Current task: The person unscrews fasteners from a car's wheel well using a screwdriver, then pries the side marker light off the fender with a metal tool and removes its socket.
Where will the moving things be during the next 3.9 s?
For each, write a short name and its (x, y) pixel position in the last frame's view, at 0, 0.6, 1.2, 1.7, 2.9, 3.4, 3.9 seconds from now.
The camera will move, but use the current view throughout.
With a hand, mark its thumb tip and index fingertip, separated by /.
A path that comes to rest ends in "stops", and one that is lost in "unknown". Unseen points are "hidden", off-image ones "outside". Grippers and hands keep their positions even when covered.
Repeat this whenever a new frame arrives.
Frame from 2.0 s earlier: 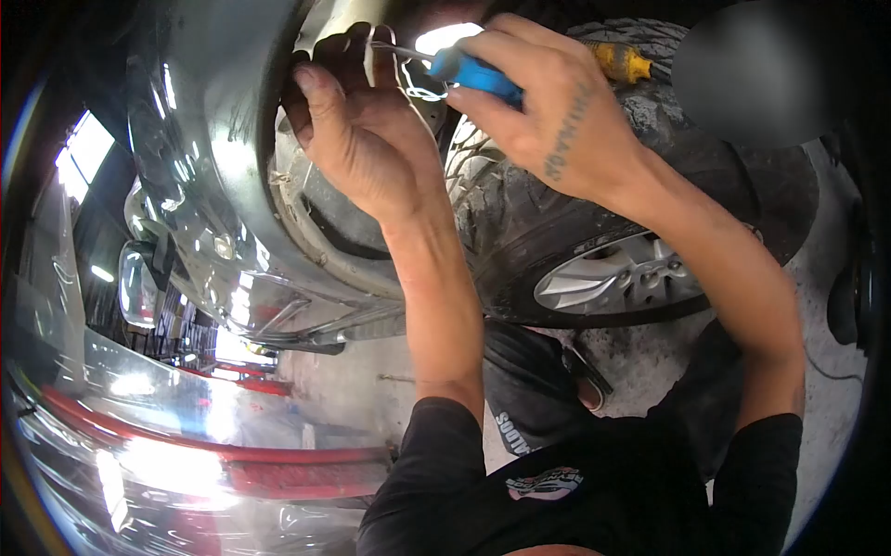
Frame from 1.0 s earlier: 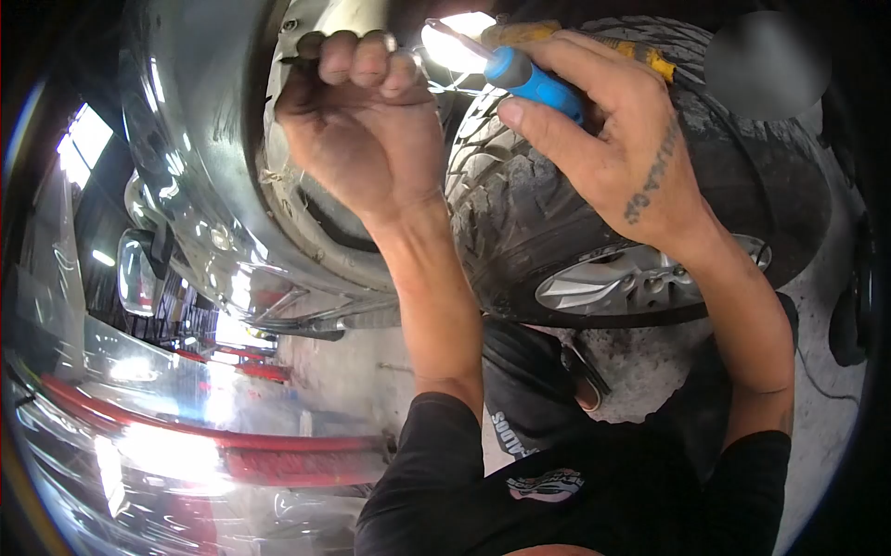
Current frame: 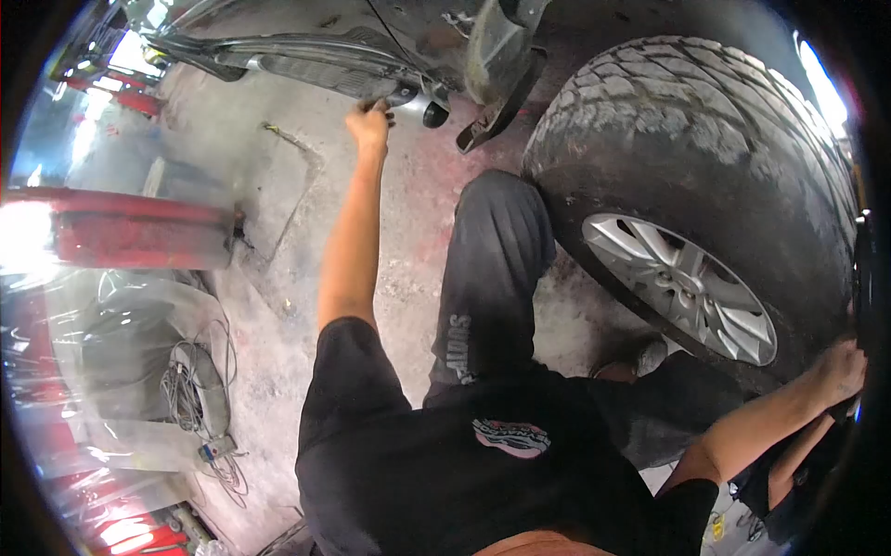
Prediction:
blue stubby screwdriver: hidden hidden (762, 66) outside outside outside outside
left hand: (384, 99)/(386, 97) (388, 81)/(384, 72) (574, 99)/(581, 85) outside outside stops

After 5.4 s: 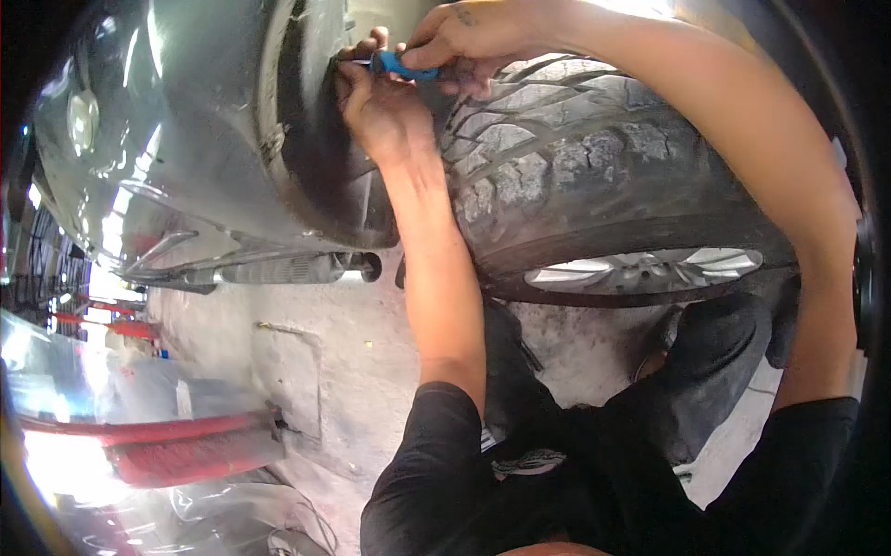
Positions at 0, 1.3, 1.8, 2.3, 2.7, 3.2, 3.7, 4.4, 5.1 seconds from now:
right hand: (414, 76)/(433, 84) (400, 67)/(403, 41) (402, 82)/(401, 46) (406, 86)/(420, 73) (407, 78)/(424, 72) (408, 89)/(421, 81) (401, 78)/(413, 65) (418, 75)/(410, 31) (402, 86)/(417, 90)

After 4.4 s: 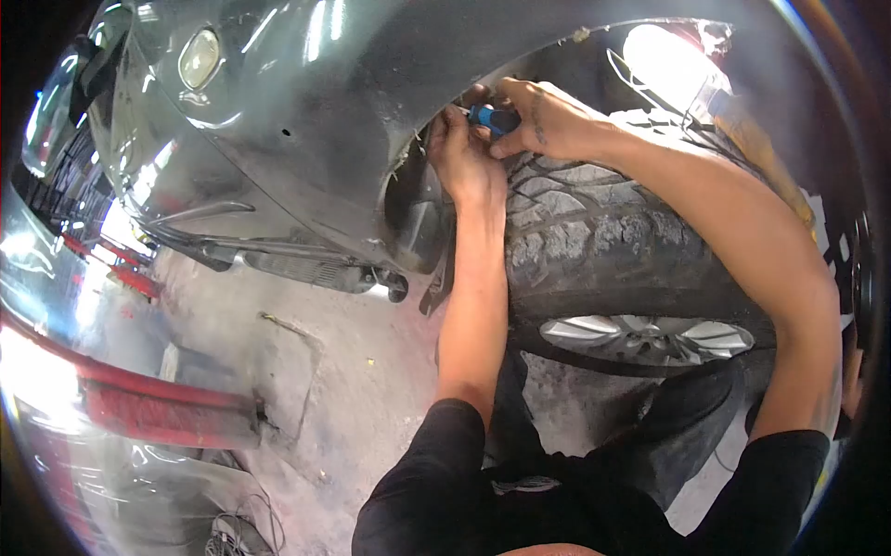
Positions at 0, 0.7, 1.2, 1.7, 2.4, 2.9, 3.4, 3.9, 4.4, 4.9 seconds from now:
right hand: (503, 134)/(503, 93) (491, 141)/(497, 145) (496, 139)/(504, 136) (498, 137)/(505, 138) (489, 116)/(501, 90) (493, 132)/(503, 100) (500, 125)/(509, 105) (498, 129)/(520, 124) (496, 142)/(508, 136) (503, 139)/(509, 127)

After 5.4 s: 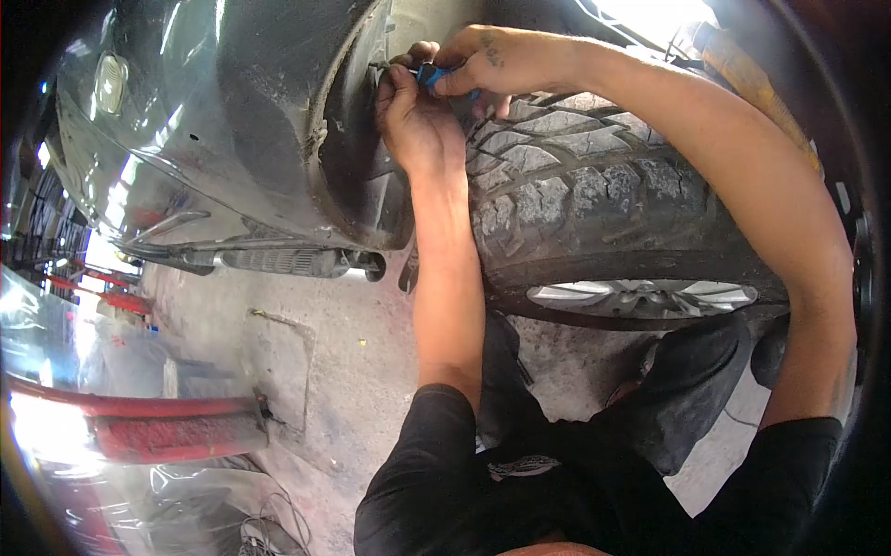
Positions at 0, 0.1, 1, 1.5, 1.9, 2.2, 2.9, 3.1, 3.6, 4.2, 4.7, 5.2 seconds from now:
blue stubby screwdriver: (432, 76) (432, 77) (475, 180) (567, 414) (620, 406) (728, 462) (628, 520) stops
small dark screw: (377, 65) (377, 66) (425, 257) hidden hidden hidden hidden hidden hidden hidden hidden hidden
left hand: (391, 63)/(412, 50) (387, 65)/(410, 46) (412, 262)/(418, 249) (334, 248)/(327, 252) (331, 243)/(320, 243) (340, 268)/(329, 266) (374, 290)/(372, 289) (379, 282)/(377, 283) (412, 268)/(409, 267) (410, 262)/(397, 256) (416, 267)/(398, 256) (422, 261)/(407, 253)
right hand: (436, 93)/(443, 78) (440, 97)/(443, 80) (500, 180)/(468, 159) (556, 421)/(559, 401) (606, 419)/(611, 401) (725, 459)/(728, 450) (629, 524)/(629, 525) (584, 532)/(579, 532) (542, 526)/(537, 526) (535, 537)/(531, 539) (534, 535)/(530, 535) (522, 534)/(519, 535)

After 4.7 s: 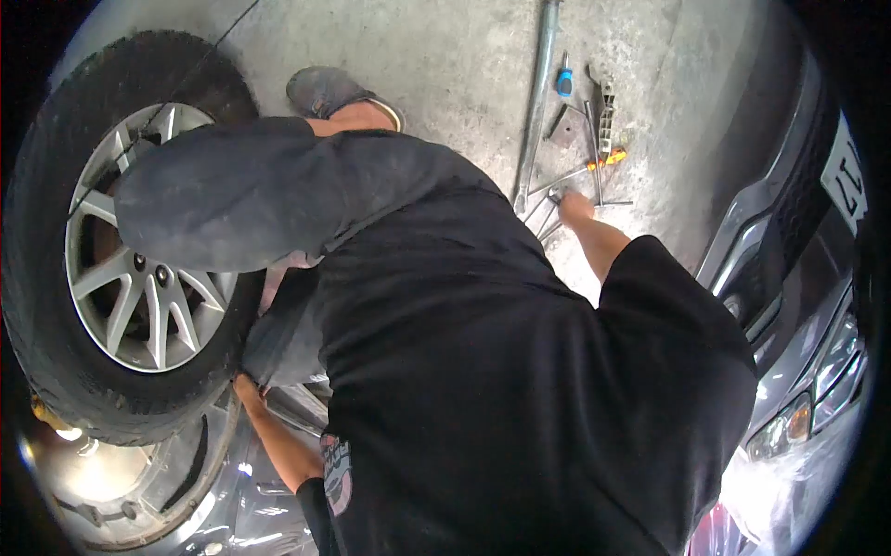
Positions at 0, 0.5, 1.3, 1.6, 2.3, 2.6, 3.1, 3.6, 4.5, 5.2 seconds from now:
metal pry tool: (551, 229) (551, 229) (548, 219) (481, 276) (202, 492) (204, 502) (182, 543) (189, 539) (180, 534) (181, 534)
left hand: (239, 363)/(242, 363) (234, 361)/(238, 359) (238, 366)/(238, 360) (249, 354)/(248, 357) (192, 440)/(190, 431) (215, 524)/(203, 514) outside/(200, 552) (216, 540)/(213, 539) (213, 548)/outside (212, 545)/(218, 554)
right hand: (565, 198)/(566, 198) (561, 209)/(565, 210) (560, 194)/(560, 193) (545, 163)/(546, 155) (199, 465)/(189, 470) (206, 512)/(207, 524) outside outside outside outside

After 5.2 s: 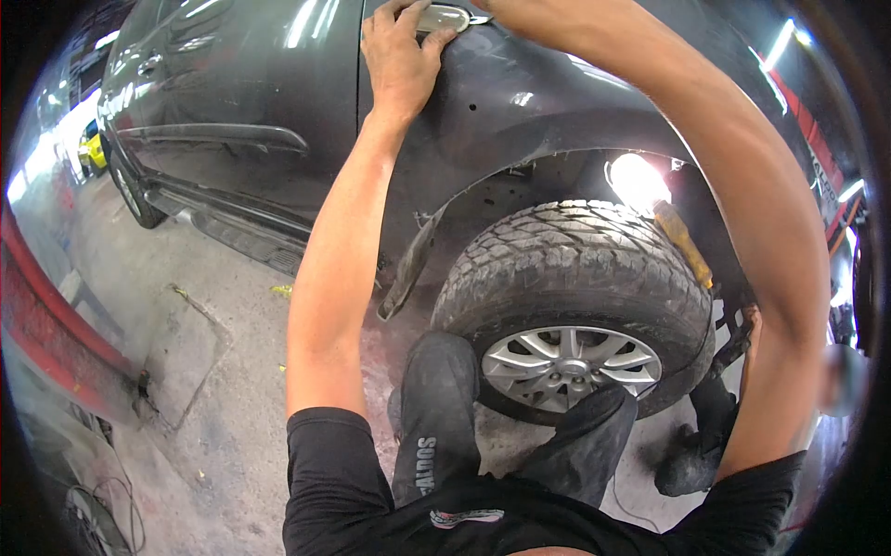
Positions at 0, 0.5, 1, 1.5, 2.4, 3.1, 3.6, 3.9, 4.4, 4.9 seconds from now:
metal pry tool: (482, 19) outside (428, 70) (389, 23) (393, 19) (395, 30) (394, 29) (398, 27) (397, 25) (398, 19)
left hand: (450, 31)/(434, 3) (436, 18)/outside (410, 46)/(434, 55) (385, 19)/(374, 20) (397, 15)/(377, 12) (396, 28)/(377, 23) (396, 29)/(373, 30) (392, 25)/(373, 20) (398, 25)/(370, 21) (395, 21)/(372, 13)
right hand: (509, 8)/(520, 6) outside (448, 82)/(450, 80) (557, 69)/(560, 76) (598, 109)/(597, 94) (604, 115)/(606, 103) (594, 117)/(592, 101) stops

